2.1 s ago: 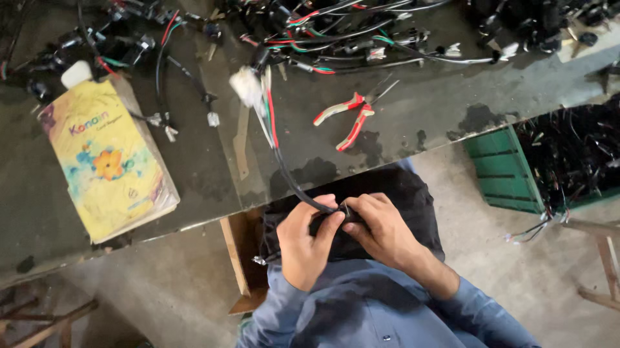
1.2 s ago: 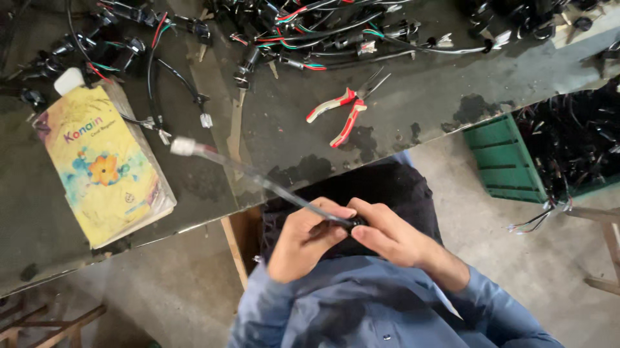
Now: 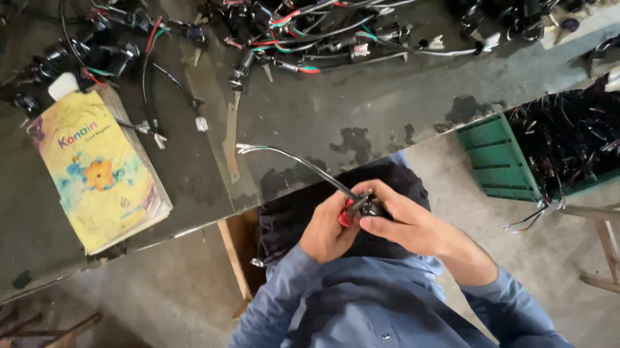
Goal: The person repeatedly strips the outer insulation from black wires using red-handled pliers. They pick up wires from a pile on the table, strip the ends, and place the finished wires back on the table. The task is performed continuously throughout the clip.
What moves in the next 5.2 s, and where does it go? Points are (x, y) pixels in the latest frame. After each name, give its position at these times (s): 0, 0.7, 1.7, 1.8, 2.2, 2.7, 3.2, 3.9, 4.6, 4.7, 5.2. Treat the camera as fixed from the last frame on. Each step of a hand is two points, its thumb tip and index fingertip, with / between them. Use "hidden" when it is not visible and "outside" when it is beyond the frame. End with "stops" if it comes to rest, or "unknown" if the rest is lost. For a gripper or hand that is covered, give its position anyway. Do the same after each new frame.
red-handled pliers: (350, 212) (338, 220) (333, 225) (323, 212) (287, 140) stops
black wired key switch: (320, 172) (307, 165) (316, 181) hidden hidden hidden hidden hidden hidden hidden hidden
black wired key switch: (415, 51) (415, 51) (415, 51) (415, 51) (422, 47) (379, 212) (375, 203) (277, 183) (269, 195) (260, 197) (286, 195)
left hand: (358, 218)/(354, 205) (344, 230)/(333, 225) (343, 231)/(332, 221) (332, 219)/(319, 208) (306, 173)/(288, 143) (345, 226)/(350, 221) (350, 235)/(350, 220) (303, 217)/(306, 204) (324, 222)/(299, 198) (320, 222)/(294, 198) (321, 229)/(303, 201)
right hand: (362, 221)/(350, 198) (356, 210)/(351, 189) (361, 228)/(357, 207) (447, 131)/(442, 113) (439, 84)/(440, 77) (425, 167)/(398, 179) (397, 154)/(380, 171) (342, 237)/(333, 225) (334, 237)/(333, 212) (333, 239)/(335, 212) (335, 235)/(323, 226)

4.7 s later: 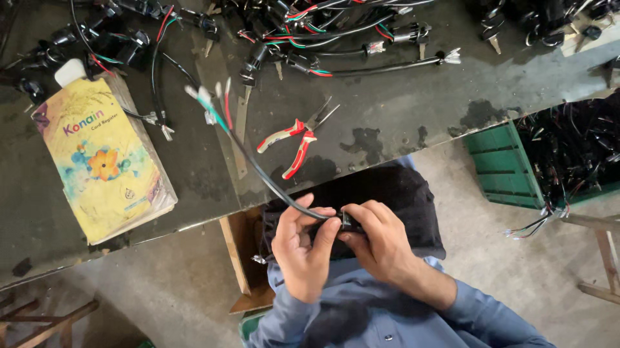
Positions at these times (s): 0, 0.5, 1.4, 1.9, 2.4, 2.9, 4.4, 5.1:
red-handled pliers: (300, 136) (300, 136) (300, 136) (300, 136) (317, 196) (352, 212) (345, 221) (311, 125)
black wired key switch: (274, 189) (299, 187) (291, 192) (306, 218) (347, 151) (316, 177) (314, 177) hidden
black wired key switch: (368, 71) (368, 71) (368, 71) (368, 71) (368, 71) (368, 71) (368, 71) (397, 151)
left hand: (333, 218)/(307, 190) (332, 224)/(315, 194) (341, 213)/(345, 205) (363, 235)/(358, 226) (323, 211)/(317, 199) (358, 224)/(352, 213) (351, 232)/(342, 226) (335, 183)/(313, 158)
right hand: (343, 234)/(348, 208) (346, 230)/(333, 220) (347, 222)/(352, 208) (359, 235)/(362, 237) (372, 203)/(369, 186) (364, 217)/(358, 189) (349, 221)/(356, 200) (426, 184)/(423, 168)

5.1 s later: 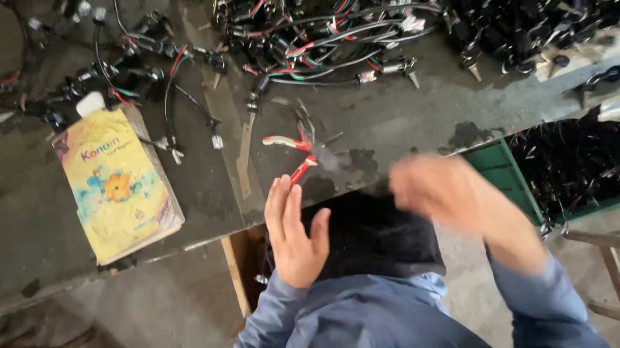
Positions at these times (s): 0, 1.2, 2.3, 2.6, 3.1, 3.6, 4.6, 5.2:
red-handled pliers: (303, 153) (303, 153) (303, 153) (303, 153) (303, 153) (303, 153) (346, 232) (340, 238)
black wired key switch: (373, 172) (256, 239) (293, 249) (271, 224) (281, 239) (285, 230) (309, 205) (308, 194)
left hand: (325, 206)/(302, 184) (276, 245)/(298, 243) (346, 248)/(336, 236) (342, 249)/(330, 233) (353, 250)/(354, 234) (354, 253)/(354, 243) (358, 244)/(352, 227) (347, 247)/(337, 239)
right hand: (410, 202)/(405, 186) (342, 260)/(343, 246) (350, 260)/(344, 235) (349, 262)/(346, 236) (356, 254)/(356, 239) (357, 254)/(357, 255) (360, 237)/(351, 219) (351, 229)/(349, 212)

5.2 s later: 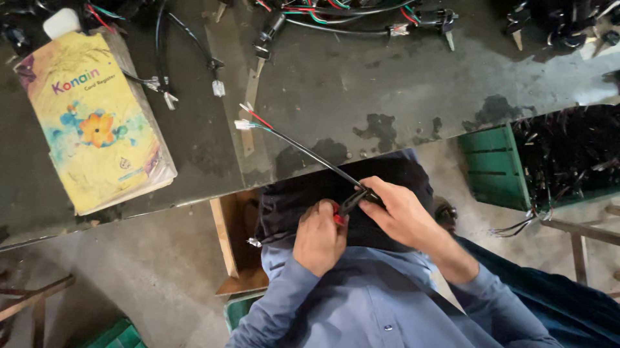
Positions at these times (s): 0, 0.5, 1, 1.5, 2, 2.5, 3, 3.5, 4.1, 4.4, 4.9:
red-handled pliers: (344, 210) (346, 207) (352, 218) (329, 197) (318, 127) (324, 125) (316, 110) (316, 111) (330, 121) (332, 143) (333, 87)
black wired key switch: (318, 159) (315, 162) (295, 221) hidden hidden hidden hidden hidden hidden hidden hidden
small bunch of wired key switches: (339, 10) (339, 10) (339, 10) (339, 10) outside (314, 70) (339, 44) stops
left hand: (346, 218)/(336, 209) (351, 216)/(340, 203) (356, 212)/(353, 197) (334, 204)/(322, 192) (332, 133)/(309, 110) (339, 136)/(315, 112) (337, 128)/(311, 98) (333, 127)/(308, 99) (349, 137)/(323, 110) (328, 158)/(325, 131) (332, 105)/(323, 71)
right hand: (357, 202)/(357, 183) (364, 205)/(370, 186) (374, 250)/(374, 227) (474, 140)/(504, 123) outside (303, 95)/(304, 42) outside outside (359, 34)/outside (418, 130)/(426, 80) (422, 70)/(453, 2)

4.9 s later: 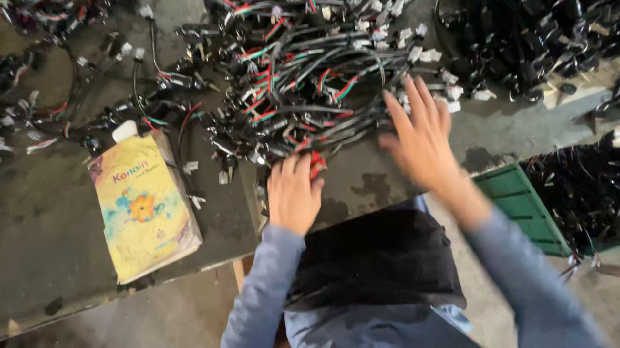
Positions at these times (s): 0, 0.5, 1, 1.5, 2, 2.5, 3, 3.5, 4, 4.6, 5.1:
red-handled pliers: (316, 163) (308, 174) (308, 174) (308, 174) (308, 174) (308, 174) (308, 174) (308, 174) (308, 174) (313, 174) (356, 264)
black wired key switch: hidden (327, 108) (382, 243) (330, 223) (288, 263) (298, 226) (297, 217) (310, 228) (292, 270) (361, 185) (314, 224)
left hand: (318, 176)/(308, 153) (310, 136)/(307, 118) (357, 274)/(359, 261) (328, 241)/(344, 253) (308, 274)/(322, 280) (342, 252)/(336, 236) (343, 257)/(334, 238) (346, 264)/(333, 244) (354, 291)/(358, 273) (321, 182)/(306, 170) (367, 272)/(362, 254)
right hand: (385, 142)/(389, 97) (364, 285)/(368, 264) (374, 242)/(372, 244) (346, 300)/(341, 274) (348, 278)/(350, 264) (354, 268)/(351, 247) (353, 269)/(346, 265) (354, 264)/(355, 249) (361, 285)/(365, 281) (376, 246)/(378, 230) (370, 273)/(361, 250)

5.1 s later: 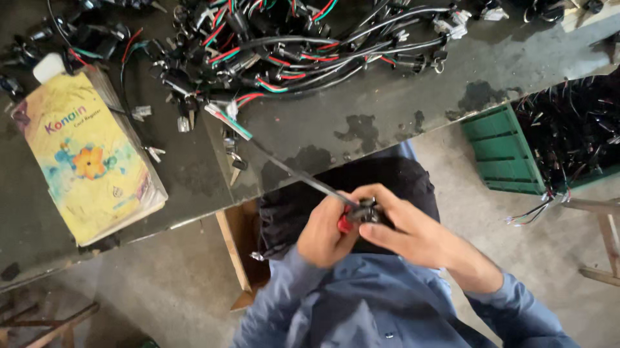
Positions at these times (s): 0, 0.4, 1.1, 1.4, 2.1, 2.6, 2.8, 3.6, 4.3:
red-handled pliers: (349, 218) (345, 219) (347, 219) (348, 220) (349, 224) (319, 194) (309, 120) (293, 118) (293, 118)
black wired key switch: (300, 176) (313, 166) (315, 165) (312, 167) (292, 223) hidden hidden hidden hidden
black wired key switch: hidden hidden hidden hidden hidden hidden hidden (362, 196) (254, 219)
left hand: (360, 225)/(355, 208) (345, 228)/(337, 219) (355, 233)/(345, 220) (356, 230)/(342, 222) (358, 216)/(349, 205) (327, 203)/(313, 195) (309, 110)/(291, 76) (356, 226)/(362, 219) (285, 226)/(299, 228)
right hand: (365, 229)/(355, 203) (360, 213)/(356, 192) (362, 212)/(359, 192) (370, 208)/(366, 188) (373, 254)/(373, 235) (440, 130)/(450, 120) (393, 169)/(415, 146) (368, 195)/(358, 198) (335, 232)/(337, 212)

